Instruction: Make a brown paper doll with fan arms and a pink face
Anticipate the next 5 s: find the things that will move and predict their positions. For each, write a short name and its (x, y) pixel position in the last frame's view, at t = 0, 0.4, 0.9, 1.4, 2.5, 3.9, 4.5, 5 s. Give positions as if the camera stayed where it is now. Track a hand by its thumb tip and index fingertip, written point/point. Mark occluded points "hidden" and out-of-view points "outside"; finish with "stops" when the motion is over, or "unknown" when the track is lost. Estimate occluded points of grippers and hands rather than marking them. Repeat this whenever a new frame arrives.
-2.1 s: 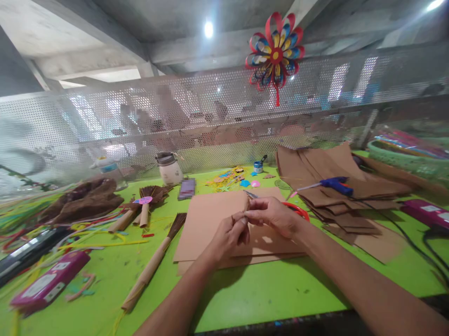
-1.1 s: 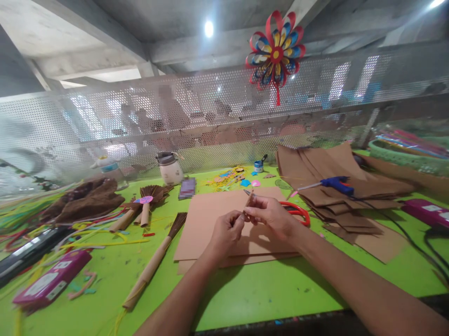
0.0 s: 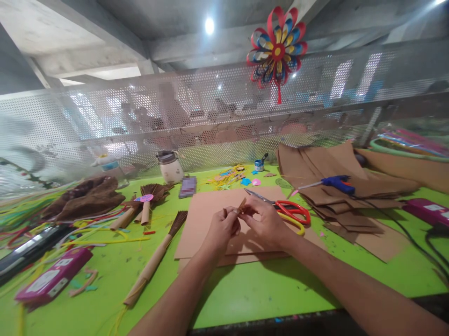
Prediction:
small pleated brown paper fans: (241, 206) (239, 202) (236, 211) (203, 196) (123, 241) (230, 219) (207, 209) (207, 209)
brown paper doll body with pleated top: (157, 258) (157, 258) (157, 258) (157, 258) (145, 214) (247, 209) (220, 198) (219, 200)
left hand: (241, 213)/(236, 224) (239, 211)/(239, 223) (246, 214)/(249, 218) (211, 202)/(211, 209) (149, 238)/(147, 237) (241, 218)/(255, 230) (220, 206)/(227, 211) (219, 207)/(224, 211)
right hand: (241, 215)/(241, 215) (243, 214)/(237, 210) (245, 215)/(246, 222) (238, 231)/(243, 239) (240, 236)/(242, 242) (252, 194)/(245, 196) (259, 176)/(261, 185) (275, 193)/(278, 197)

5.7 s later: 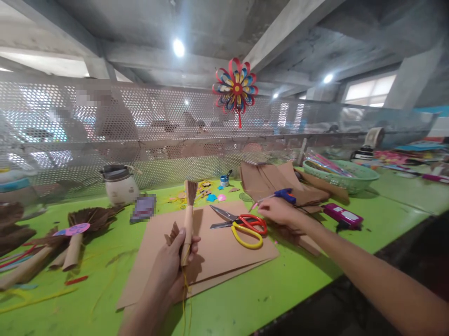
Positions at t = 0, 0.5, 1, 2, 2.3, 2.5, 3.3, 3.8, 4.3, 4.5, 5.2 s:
small pleated brown paper fans: (173, 234) (171, 235) (172, 234) (177, 234) (178, 234) (175, 234) (161, 228) (159, 237) (167, 238) (172, 239) (173, 239)
brown paper doll body with pleated top: (189, 224) (188, 224) (189, 223) (194, 223) (194, 223) (193, 223) (177, 215) (175, 214) (185, 209) (194, 208) (189, 209)
red and yellow handled scissors: (240, 224) hidden hidden (299, 194) (301, 196) stops
blue hot glue gun: (284, 195) (284, 195) (284, 195) (284, 195) (283, 194) (282, 192) (260, 162) (223, 203) (235, 217) (233, 219) (228, 222)
left hand: (188, 232)/(195, 238) (188, 233)/(191, 236) (190, 232)/(192, 237) (195, 233)/(196, 238) (196, 233)/(199, 240) (193, 233)/(195, 240) (179, 229)/(182, 229) (178, 228)/(180, 229) (182, 231)/(186, 223) (190, 231)/(189, 222) (194, 235)/(186, 224)

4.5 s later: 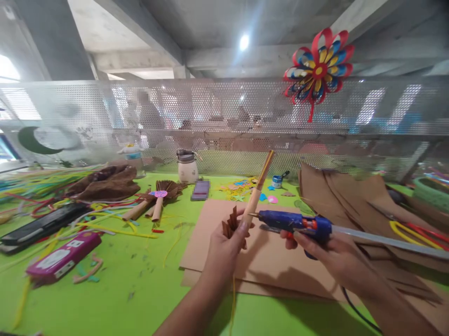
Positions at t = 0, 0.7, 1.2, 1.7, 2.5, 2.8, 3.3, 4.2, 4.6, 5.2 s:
blue hot glue gun: (299, 225) (291, 227) stops
left hand: (249, 222)/(245, 212) (251, 227)/(242, 212) (253, 229)/(245, 215) stops
right hand: (296, 235)/(290, 244) (287, 235)/(287, 243) stops

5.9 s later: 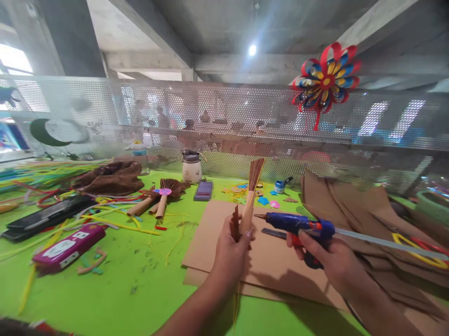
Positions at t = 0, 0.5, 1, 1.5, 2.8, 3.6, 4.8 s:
small pleated brown paper fans: (235, 224) (240, 222) (245, 218) (256, 230) (260, 242) (238, 217) (242, 226)
brown paper doll body with pleated top: (250, 202) (259, 206) (262, 207) (281, 219) (283, 222) (258, 204) (262, 199)
blue hot glue gun: (304, 227) (295, 220) (290, 234) (285, 247) (285, 247) (280, 241) (302, 235)
left hand: (255, 230)/(247, 219) (256, 229)/(262, 231) (253, 231)/(262, 233) (269, 242)/(279, 247) (278, 248)/(272, 250) (254, 222)/(261, 223) (260, 228)/(253, 217)
right hand: (300, 234)/(293, 246) (294, 223)/(289, 221) unknown

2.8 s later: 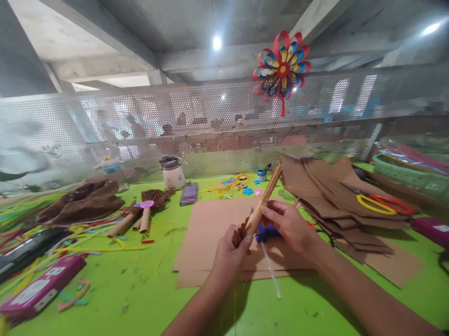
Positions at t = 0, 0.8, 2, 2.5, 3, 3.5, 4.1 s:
small pleated brown paper fans: (240, 233) (216, 215) (222, 223) stops
brown paper doll body with pleated top: (258, 210) (232, 199) (237, 193) stops
blue hot glue gun: (265, 232) (262, 227) (273, 217) (270, 218) stops
left hand: (256, 235)/(252, 238) (230, 217)/(238, 216) (237, 220)/(232, 212) (236, 222)/(237, 229) stops
right hand: (263, 210)/(259, 213) (282, 234)/(272, 230) (268, 231)/(267, 233) (267, 231)/(262, 223) stops

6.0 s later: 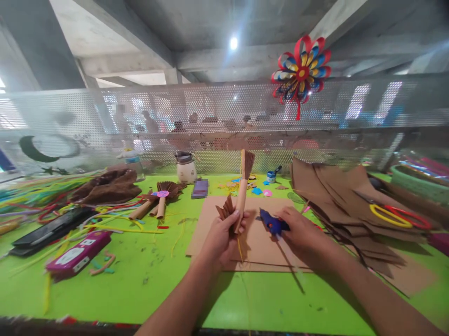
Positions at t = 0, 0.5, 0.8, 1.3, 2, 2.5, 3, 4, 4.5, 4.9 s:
small pleated brown paper fans: (226, 209) (236, 214) (245, 223) (242, 224) hidden hidden hidden hidden hidden hidden
brown paper doll body with pleated top: (242, 191) (252, 197) (263, 197) (258, 199) (270, 200) stops
left hand: (242, 212)/(243, 209) (251, 216)/(251, 219) (251, 223)/(253, 210) (251, 222)/(251, 209) (253, 224)/(255, 210) (253, 226)/(256, 210) (252, 225)/(256, 210) (255, 224)/(258, 211) (258, 225)/(258, 210) (255, 223)/(257, 211)
right hand: (281, 230)/(275, 224) (258, 214)/(253, 213) (250, 217)/(247, 215) (273, 199)/(272, 203) (278, 202)/(277, 206) (278, 203)/(278, 206) (279, 203)/(280, 204) (276, 204)/(277, 208) stops

